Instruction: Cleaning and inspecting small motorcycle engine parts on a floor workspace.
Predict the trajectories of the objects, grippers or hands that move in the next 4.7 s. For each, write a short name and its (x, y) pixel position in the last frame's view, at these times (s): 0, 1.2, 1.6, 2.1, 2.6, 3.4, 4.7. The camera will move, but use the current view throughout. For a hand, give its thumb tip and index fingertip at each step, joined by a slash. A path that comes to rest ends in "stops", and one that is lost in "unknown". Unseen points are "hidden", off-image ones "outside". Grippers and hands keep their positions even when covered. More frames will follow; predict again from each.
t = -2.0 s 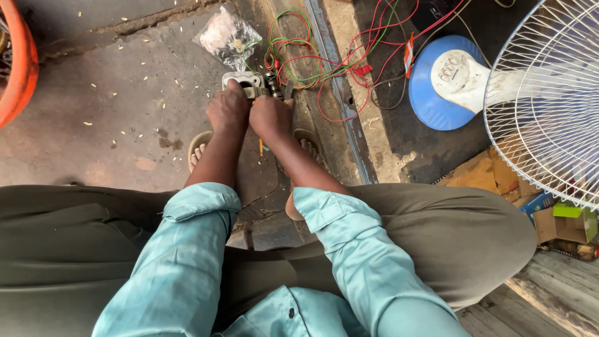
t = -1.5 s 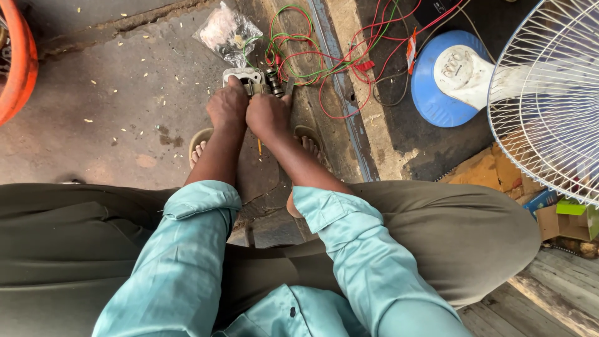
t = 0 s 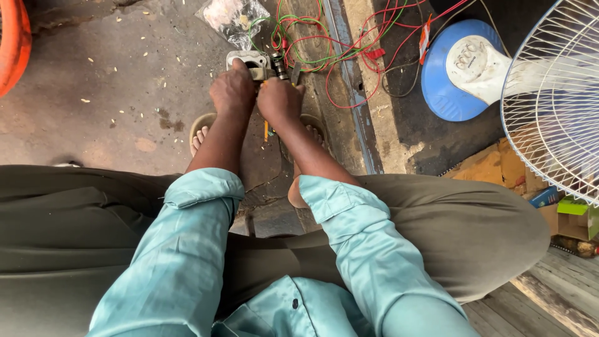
right hand: (261, 85)/(264, 93) (265, 84)/(272, 95) (267, 81)/(273, 92) (265, 86)/(270, 97) (262, 80)/(266, 88) (265, 82)/(267, 89) (395, 99)/(400, 100)

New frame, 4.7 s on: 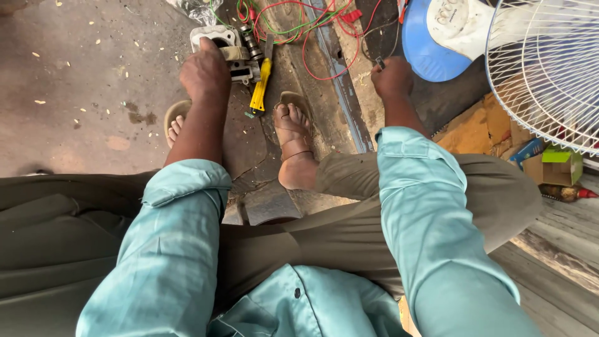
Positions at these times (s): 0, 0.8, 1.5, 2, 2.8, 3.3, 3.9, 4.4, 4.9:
small metal scraper blade: (380, 63) (375, 64) hidden hidden hidden (243, 55) (231, 55) stops
beige sandpaper strip: (234, 53) (234, 60) (224, 51) (232, 50) (225, 55) (228, 57) (222, 55) stops
left hand: (215, 58)/(204, 60) (216, 63)/(207, 62) (202, 51)/(198, 53) (212, 52)/(208, 54) (206, 57)/(201, 58) (209, 60)/(203, 58) stops
right hand: (375, 69)/(379, 70) (370, 75)/(380, 74) (127, 233)/(112, 201) (190, 141)/(174, 126) (260, 44)/(257, 34) (242, 62)/(245, 45) (233, 69)/(229, 43) (233, 62)/(228, 39) (227, 63)/(223, 40)

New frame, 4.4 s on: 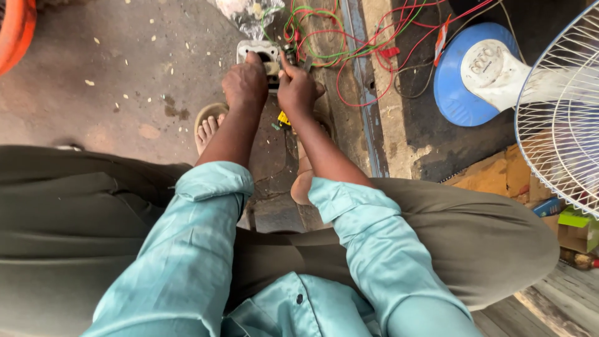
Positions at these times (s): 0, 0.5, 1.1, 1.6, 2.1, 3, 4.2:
small metal scraper blade: (280, 65) (279, 64) (277, 63) hidden hidden hidden (268, 71)
left hand: (256, 70)/(249, 68) (255, 69)/(247, 66) (255, 71)/(245, 68) (254, 70)/(244, 66) (258, 71)/(247, 68) (309, 151)/(276, 132) (271, 72)/(248, 55)
right hand: (281, 74)/(281, 52) (276, 74)/(277, 52) (278, 75)/(281, 53) (277, 77)/(277, 56) (277, 79)/(274, 58) (279, 72)/(278, 70) (286, 82)/(286, 56)

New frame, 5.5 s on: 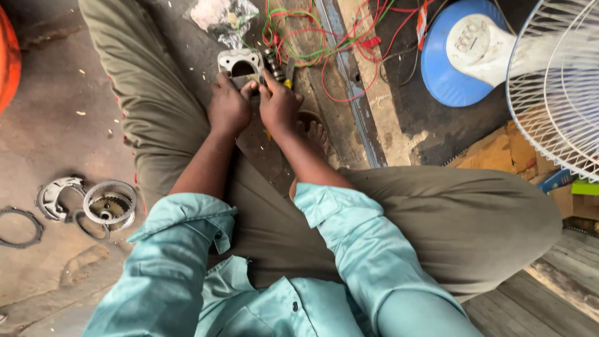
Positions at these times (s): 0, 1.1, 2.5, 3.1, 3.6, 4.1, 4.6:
small metal scraper blade: (245, 81) hidden hidden hidden hidden hidden (264, 53)
left hand: (254, 80)/(225, 72) (250, 89)/(233, 61) (230, 96)/(221, 88) (233, 96)/(222, 83) (235, 99)/(217, 71) (237, 107)/(219, 73) (239, 111)/(219, 76)
right hand: (261, 87)/(265, 68) (255, 86)/(255, 68) (242, 84)/(243, 67) (245, 81)/(244, 70) (241, 90)/(241, 78) (246, 76)/(244, 73) (275, 44)/(263, 46)

